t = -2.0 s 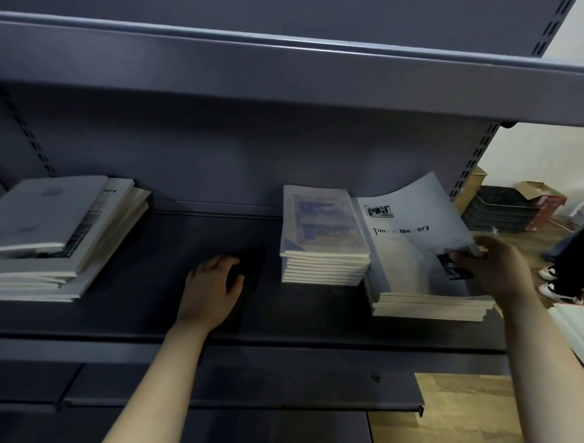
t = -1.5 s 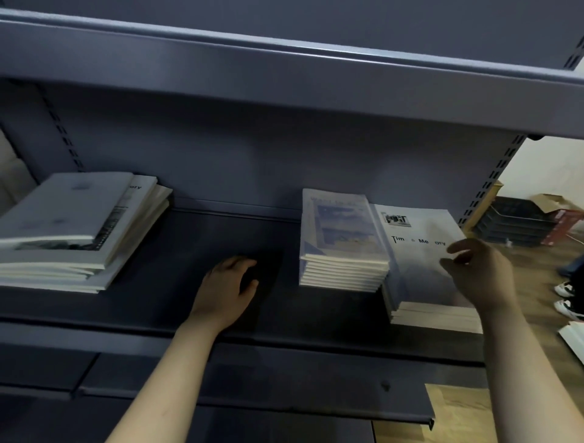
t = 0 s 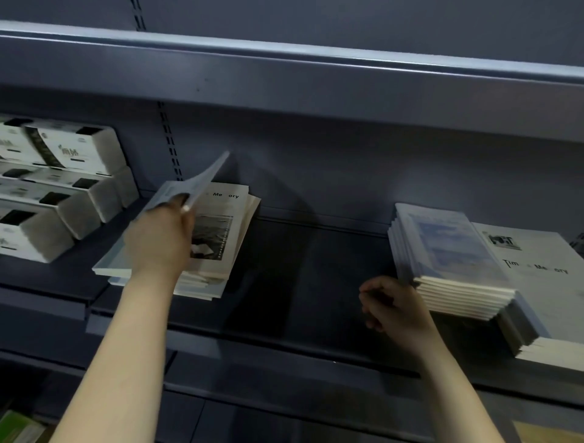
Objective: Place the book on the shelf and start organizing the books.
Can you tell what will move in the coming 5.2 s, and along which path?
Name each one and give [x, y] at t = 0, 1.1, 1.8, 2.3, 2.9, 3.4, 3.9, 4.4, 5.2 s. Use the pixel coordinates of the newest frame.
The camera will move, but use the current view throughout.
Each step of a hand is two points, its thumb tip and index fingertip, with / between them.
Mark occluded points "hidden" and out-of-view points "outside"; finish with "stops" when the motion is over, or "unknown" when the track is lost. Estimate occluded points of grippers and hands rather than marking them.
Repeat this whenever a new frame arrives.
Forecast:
small blue Fine Day cloud notebook: [187, 190] [391, 224] [457, 242] stops
large Time & Memory notebook with gray sea photo: [201, 233] [201, 233] [201, 233] [201, 233] [201, 233] [183, 224] [193, 227] [203, 238] [250, 225]
left hand: [185, 204]/[180, 202] [363, 271]/[345, 258] [338, 290]/[335, 274] [338, 290]/[335, 275] [277, 266]/[277, 244] [228, 251]/[219, 238] [228, 259]/[223, 254] [194, 250]/[182, 244] [215, 237]/[197, 224]
right hand: [362, 296]/[358, 296] [414, 258]/[428, 236] [493, 259]/[490, 250] [488, 260]/[505, 245] [457, 262]/[445, 261] [358, 291]/[348, 281] [352, 296]/[341, 287] [340, 294]/[329, 286] [349, 289]/[339, 281]

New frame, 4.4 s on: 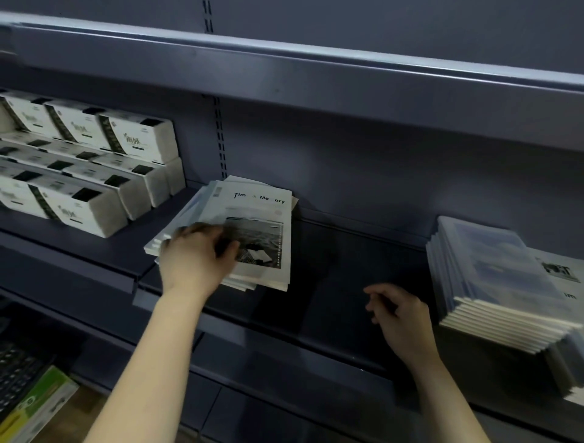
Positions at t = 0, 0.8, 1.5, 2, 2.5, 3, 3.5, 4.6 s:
large Time & Memory notebook with gray sea photo: [241, 231] [290, 224] [399, 213] [467, 235] outside outside outside outside
left hand: [237, 241]/[226, 234] [258, 231]/[243, 217] [358, 245]/[339, 232] [406, 267]/[393, 250] [407, 301]/[406, 288] [409, 305]/[406, 287] [410, 303]/[405, 286] [412, 307]/[409, 287]
right hand: [373, 302]/[363, 293] [383, 299]/[374, 289] [426, 256]/[441, 234] [493, 281]/[500, 255] outside outside outside outside

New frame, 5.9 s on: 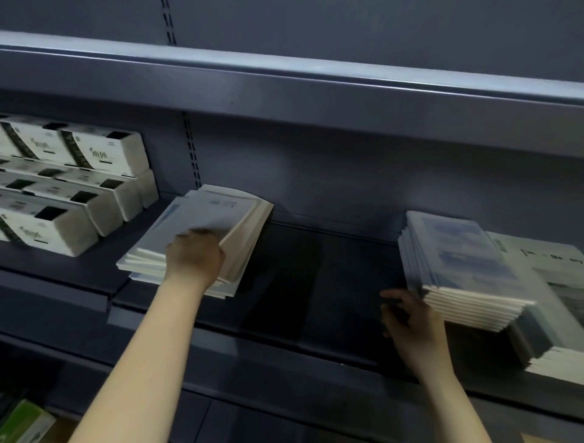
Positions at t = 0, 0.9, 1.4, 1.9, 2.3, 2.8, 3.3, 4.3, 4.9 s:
small notebook with purple lantern sky cover: [203, 219] [317, 208] [343, 229] [367, 256] [394, 226] [442, 217] [486, 243] [468, 249] [468, 249]
large Time & Memory notebook with two black-and-white photos: [239, 236] [239, 236] [239, 236] [239, 236] [239, 236] [239, 236] [239, 236] [239, 236] [197, 223]
left hand: [215, 243]/[202, 240] [275, 230]/[283, 214] [314, 247]/[285, 201] [338, 239]/[343, 225] [356, 233]/[356, 226] [389, 262]/[379, 253] [362, 300]/[357, 284] [291, 269]/[290, 247] [221, 226]/[223, 222]
right hand: [385, 309]/[379, 297] [367, 283]/[364, 268] [390, 276]/[393, 252] [402, 228]/[398, 215] [415, 248]/[464, 209] [473, 257]/[472, 246] [521, 271]/[520, 262] [455, 273]/[454, 275] [382, 294]/[381, 292]

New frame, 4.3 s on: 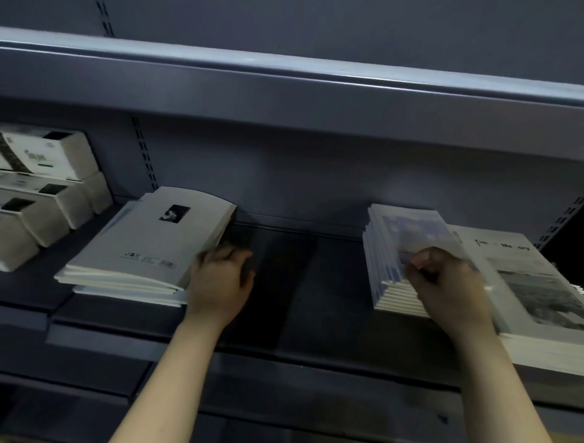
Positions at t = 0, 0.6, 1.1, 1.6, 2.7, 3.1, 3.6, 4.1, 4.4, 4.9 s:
large Time & Memory notebook with two black-and-white photos: [155, 234] [149, 227] [189, 189] [282, 207] [355, 222] [446, 247] [542, 282] [531, 286] [541, 284] [527, 283]
left hand: [250, 271]/[249, 249] [172, 230]/[174, 226] [158, 215]/[160, 190] [211, 217]/[224, 196] [301, 269]/[297, 256] [325, 281]/[324, 266] [334, 293]/[330, 269] [331, 292]/[328, 269] stops
right hand: [409, 267]/[408, 269] [341, 291]/[340, 290] [343, 294]/[342, 293] [340, 289]/[336, 291] [391, 252]/[394, 231] [491, 267]/[491, 251] outside [579, 304]/outside outside [583, 302]/outside

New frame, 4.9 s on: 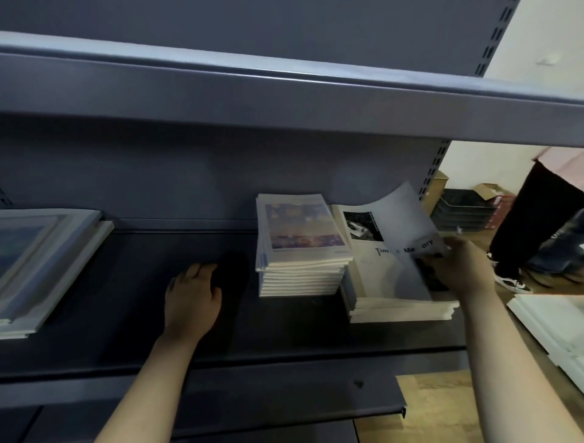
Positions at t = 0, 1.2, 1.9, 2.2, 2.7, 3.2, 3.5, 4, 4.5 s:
small notebook with blue-green starry field cover: [16, 247] [16, 247] outside outside [58, 215] [196, 230] [222, 236] [279, 224] [294, 224]
left hand: [213, 285]/[213, 263] [208, 288]/[208, 263] [16, 286]/outside outside outside [173, 282]/[186, 254] [230, 313]/[232, 268] [195, 269]/[202, 249] [203, 287]/[203, 269]
right hand: [428, 257]/[435, 247] [397, 245]/[394, 228] [199, 281]/[193, 272] [194, 294]/[188, 285] [185, 294]/[174, 294] [194, 229]/[192, 225] [217, 250]/[227, 230] [297, 231]/[297, 220] [321, 226]/[327, 208]

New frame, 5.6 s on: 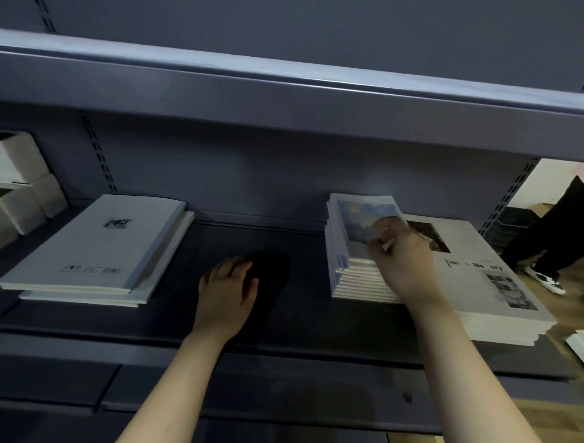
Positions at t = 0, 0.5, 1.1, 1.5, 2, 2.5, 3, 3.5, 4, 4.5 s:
large white Time & Memory notebook with POST logo: [102, 241] [103, 239] [137, 205] [190, 196] [264, 209] [307, 207] [400, 230] [469, 250] [488, 267] [466, 258]
left hand: [254, 278]/[251, 260] [152, 272]/[133, 247] [114, 230]/[108, 229] [119, 212]/[130, 207] [189, 224]/[200, 210] [250, 241]/[254, 221] [290, 265]/[296, 250] [302, 276]/[304, 256] stops
right hand: [374, 244]/[373, 232] [285, 275]/[282, 265] [275, 283]/[271, 274] [267, 278]/[263, 275] [281, 248]/[295, 223] [334, 242]/[351, 208] [430, 261]/[441, 238] [505, 280]/[513, 256] [527, 293]/[537, 265] [502, 277]/[510, 264]

